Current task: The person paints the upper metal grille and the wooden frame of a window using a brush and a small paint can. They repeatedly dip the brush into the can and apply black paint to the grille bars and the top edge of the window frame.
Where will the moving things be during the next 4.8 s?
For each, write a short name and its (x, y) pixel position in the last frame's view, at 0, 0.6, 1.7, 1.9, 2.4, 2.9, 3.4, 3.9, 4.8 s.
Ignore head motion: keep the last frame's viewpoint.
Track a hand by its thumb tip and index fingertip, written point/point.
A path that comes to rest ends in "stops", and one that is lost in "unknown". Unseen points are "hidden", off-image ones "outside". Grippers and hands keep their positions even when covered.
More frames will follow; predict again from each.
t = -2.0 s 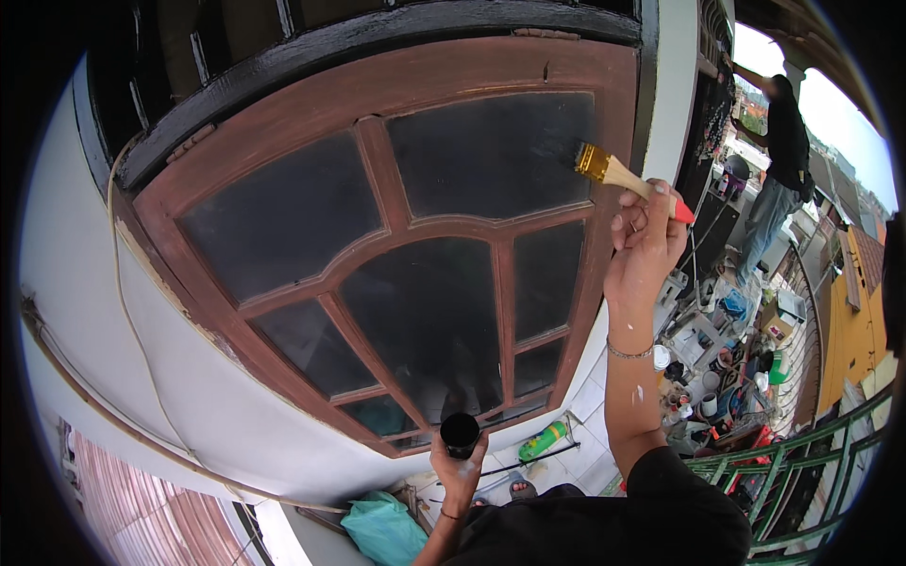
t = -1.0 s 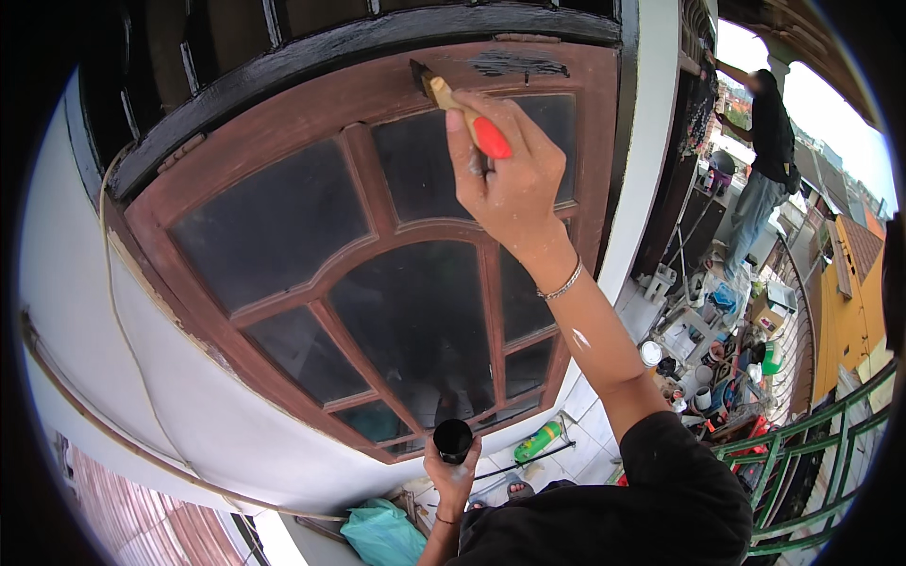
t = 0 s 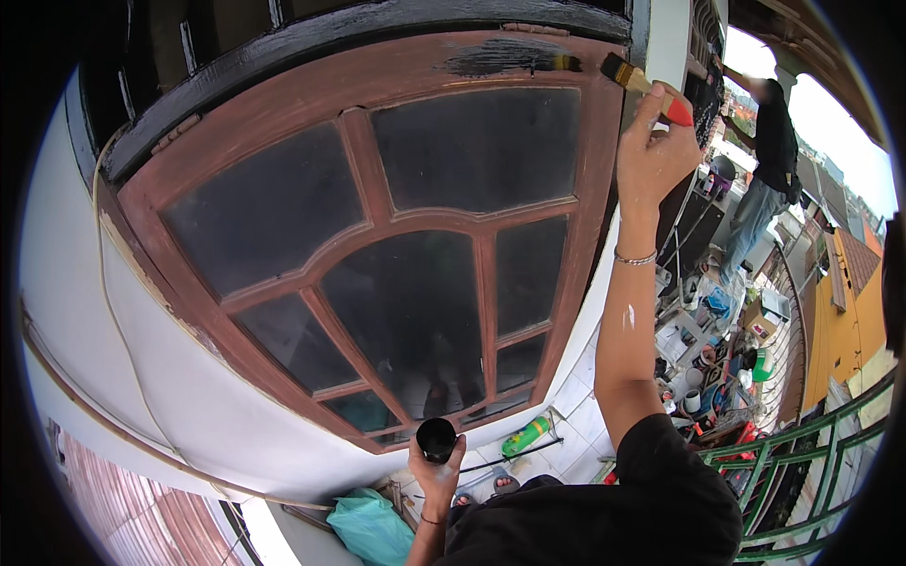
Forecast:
paintbrush with red-tipped wooden handle: (646, 88) (632, 98) (639, 78) (522, 71) (541, 78) (566, 84) (555, 77) (541, 81) (570, 75)
right hand: (652, 88)/(647, 88) (627, 96)/(630, 94) (634, 78)/(632, 77) (525, 88)/(529, 73) (559, 98)/(559, 72) (571, 106)/(559, 79) (573, 103)/(558, 84) (531, 109)/(533, 84) (555, 81)/(562, 69)

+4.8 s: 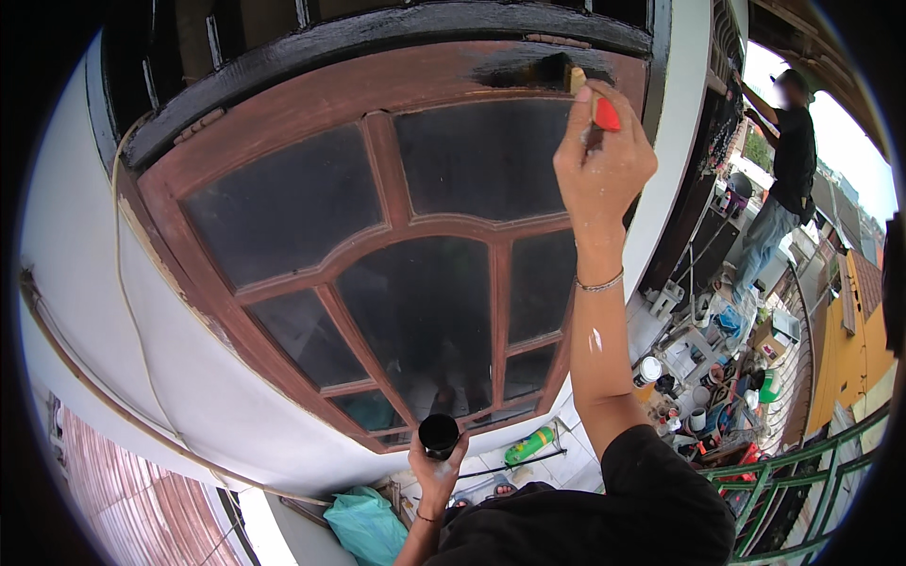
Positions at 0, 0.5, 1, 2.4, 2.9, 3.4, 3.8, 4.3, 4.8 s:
paintbrush with red-tipped wooden handle: (585, 89) (598, 85) (579, 75) (365, 100) (440, 77) (485, 64) (553, 63) (510, 73) (530, 93)
small black paint can: (439, 436) (434, 437) (423, 444) (410, 442) (409, 438) (414, 441) (416, 450) (413, 451) (422, 449)
left hand: (464, 436)/(445, 428) (463, 437)/(442, 429) (450, 442)/(429, 435) (437, 443)/(414, 433) (431, 441)/(410, 427) (442, 441)/(420, 430) (441, 449)/(420, 442) (440, 449)/(419, 442) (450, 449)/(428, 440)
right hand: (570, 94)/(577, 83) (589, 78)/(591, 79) (582, 72)/(579, 79) (367, 118)/(371, 99) (426, 95)/(438, 78) (465, 76)/(477, 64) (559, 60)/(556, 64) (486, 97)/(483, 73) (518, 120)/(512, 93)

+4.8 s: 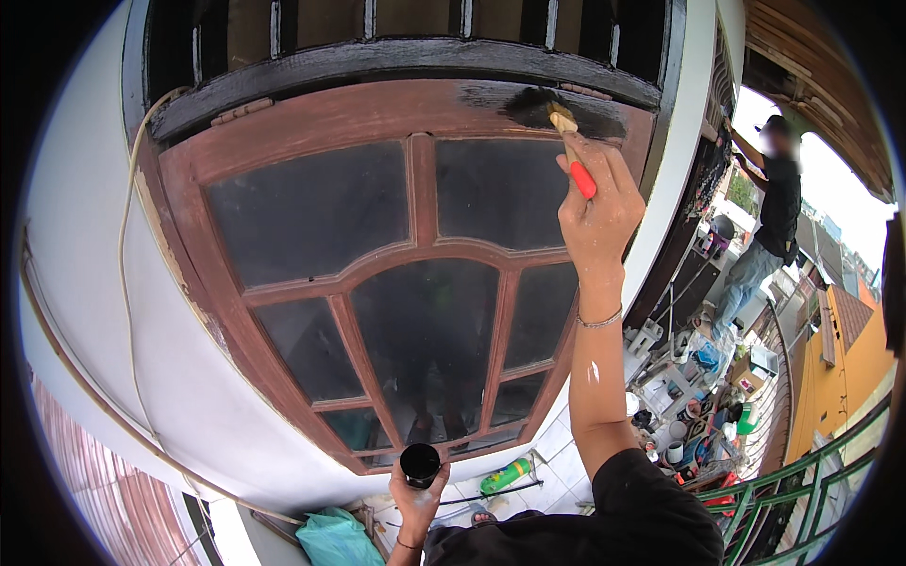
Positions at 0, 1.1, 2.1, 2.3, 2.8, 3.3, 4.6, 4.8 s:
paintbrush with red-tipped wooden handle: (568, 137) (586, 130) (532, 138) (594, 144) (559, 134) (452, 147) (472, 113) (631, 126)
right hand: (552, 160)/(554, 136) (563, 143)/(570, 127) (539, 140)/(541, 138) (593, 143)/(593, 141) (559, 134)/(565, 133) (459, 151)/(471, 140) (470, 123)/(486, 113) (608, 117)/(612, 117)

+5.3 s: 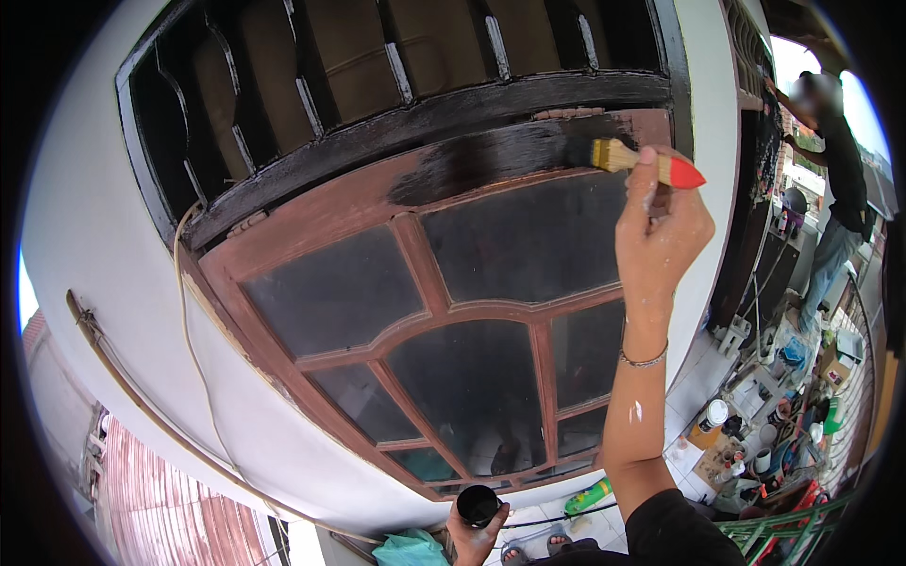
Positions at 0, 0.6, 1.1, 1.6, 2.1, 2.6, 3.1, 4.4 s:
paintbrush with red-tipped wooden handle: (633, 160) (389, 241) (677, 326) (585, 458) (551, 457) (561, 469) (580, 466) (583, 468)
small black paint can: (477, 507) (469, 504) (483, 490) (536, 463) (536, 463) (530, 457) stops
left hand: (506, 503)/(485, 492) (500, 502)/(480, 494) (508, 489)/(491, 481) (550, 471)/(528, 447) (546, 465)/(524, 443) (544, 469)/(522, 446) (552, 470)/(530, 449) (550, 464)/(527, 448)
right hand: (635, 158)/(638, 154) (399, 256)/(403, 232) (705, 347)/(698, 329) (591, 456)/(594, 449) (550, 453)/(556, 446) (569, 487)/(567, 468) (584, 479)/(593, 462) (593, 486)/(589, 477)

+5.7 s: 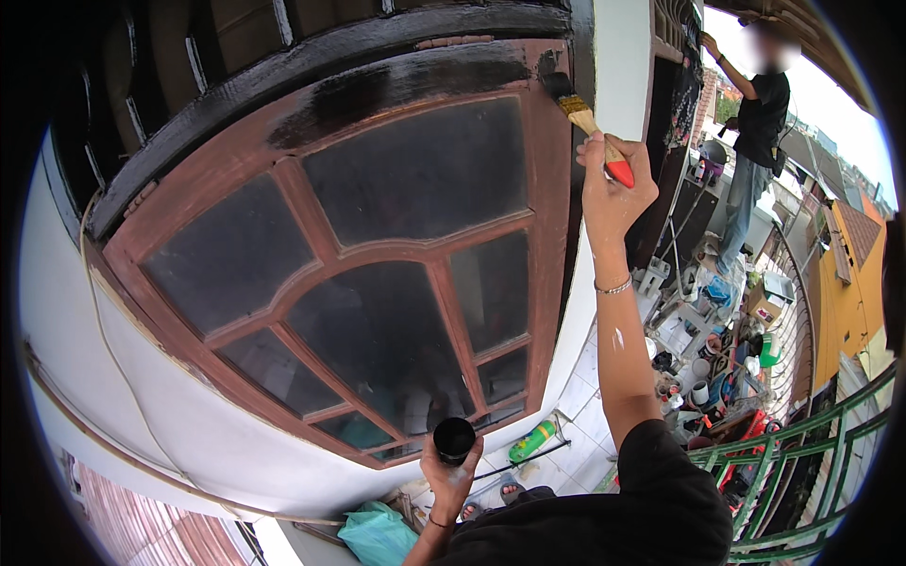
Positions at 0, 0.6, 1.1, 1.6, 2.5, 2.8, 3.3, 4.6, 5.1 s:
paintbrush with red-tipped wooden handle: (589, 127) (610, 131) (623, 174) (599, 114) (582, 71) (593, 93) (591, 144) (599, 180) (617, 116)
right hand: (598, 134)/(602, 141) (614, 133)/(614, 144) (638, 189)/(644, 176) (611, 104)/(622, 98) (588, 70)/(599, 64) (604, 98)/(608, 96) (605, 154)/(601, 146) (613, 184)/(613, 180) (624, 126)/(630, 127)

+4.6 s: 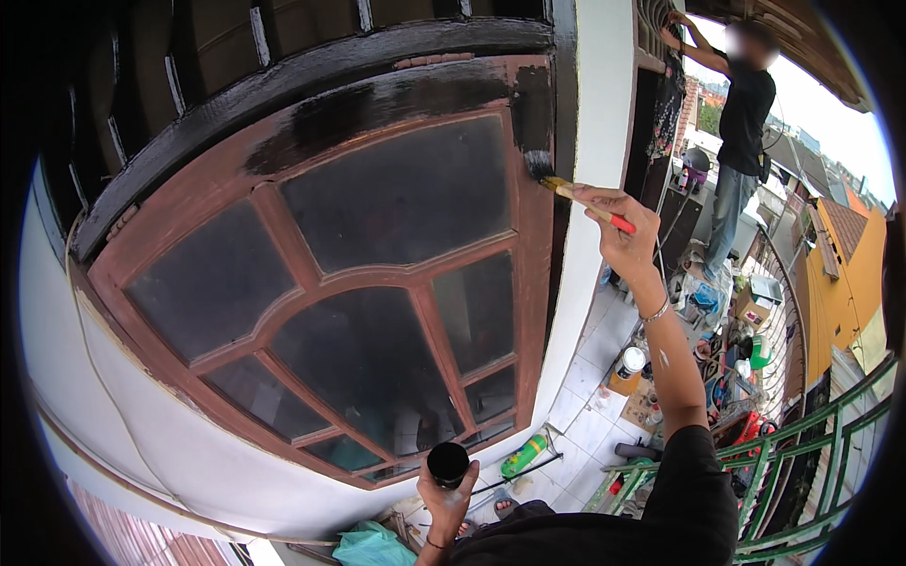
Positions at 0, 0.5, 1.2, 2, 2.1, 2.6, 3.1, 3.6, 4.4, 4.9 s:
paintbrush with red-tipped wooden handle: (580, 200) (598, 133) (607, 169) (576, 212) (592, 190) (585, 104) (583, 126) (607, 95) (556, 128) (508, 117)
right hand: (595, 202)/(595, 199) (605, 143)/(611, 144) (607, 183)/(621, 186) (586, 209)/(597, 212) (599, 192)/(608, 192) (587, 127)/(587, 121) (595, 130)/(596, 122) (615, 104)/(622, 100) (566, 138)/(566, 132) (520, 125)/(530, 120)

